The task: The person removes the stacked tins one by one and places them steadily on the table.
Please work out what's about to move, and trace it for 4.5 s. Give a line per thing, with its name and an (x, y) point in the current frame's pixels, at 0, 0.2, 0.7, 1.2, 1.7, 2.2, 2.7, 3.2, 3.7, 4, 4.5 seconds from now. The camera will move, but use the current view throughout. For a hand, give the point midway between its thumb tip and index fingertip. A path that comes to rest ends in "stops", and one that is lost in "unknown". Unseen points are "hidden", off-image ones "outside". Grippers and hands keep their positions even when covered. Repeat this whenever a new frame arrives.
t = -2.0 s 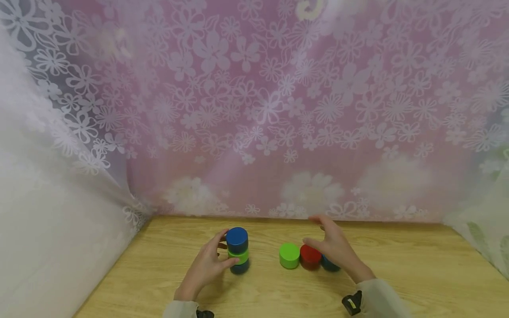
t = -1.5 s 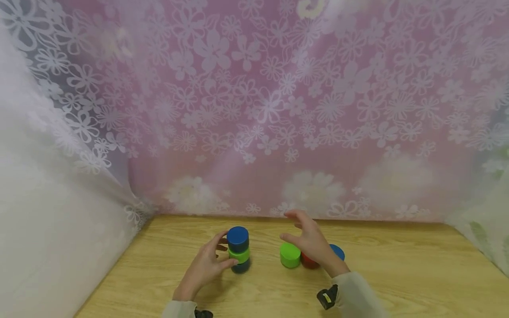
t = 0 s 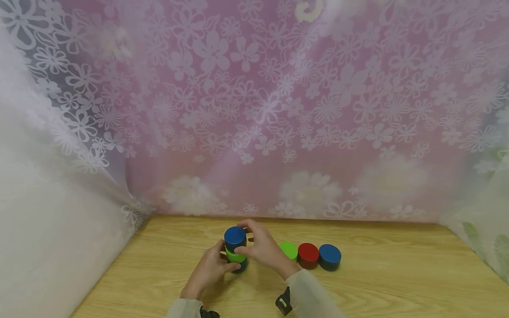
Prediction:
round blue tin: (235, 238) (235, 239) (234, 239) (235, 240) (240, 237) (248, 234) (264, 232) (278, 232) (293, 232) (302, 232) (315, 232)
right hand: (241, 236) (239, 237) (238, 238) (239, 237) (243, 235) (253, 233) (267, 230) (281, 228) (296, 230) (305, 230) (319, 230)

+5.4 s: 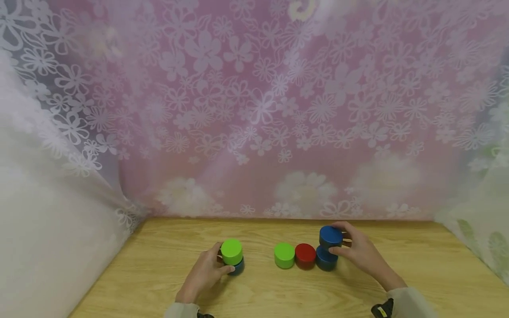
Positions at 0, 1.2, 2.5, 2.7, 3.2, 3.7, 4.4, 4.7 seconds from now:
round blue tin: (331, 238) (350, 246) (350, 257) stops
right hand: (333, 236) (351, 245) (350, 256) (348, 252) (326, 233) (289, 232) (251, 243) (242, 247)

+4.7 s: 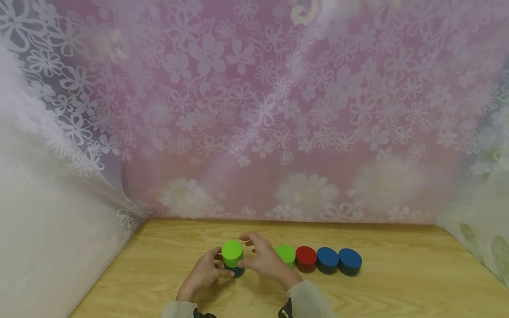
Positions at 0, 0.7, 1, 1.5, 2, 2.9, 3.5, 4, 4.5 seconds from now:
round lime green tin: (232, 253) (232, 253) (234, 253) (240, 250) (248, 245) (268, 241) (282, 239) (292, 240) (298, 240)
right hand: (243, 248) (234, 253) (234, 254) (240, 250) (250, 244) (269, 240) (282, 238) (293, 239) (299, 238)

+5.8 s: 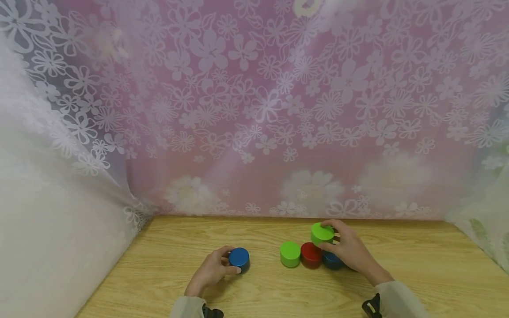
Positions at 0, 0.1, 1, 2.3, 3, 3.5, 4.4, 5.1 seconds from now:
round lime green tin: (322, 234) (324, 234) (340, 236) (360, 239) (373, 242) (381, 249) (379, 258) (379, 260)
round blue tin: (239, 260) (239, 260) (239, 260) (239, 260) (239, 260) (239, 260) (240, 260) (249, 258)
right hand: (324, 234) (326, 234) (341, 237) (361, 239) (372, 242) (382, 247) (379, 255) (383, 237)

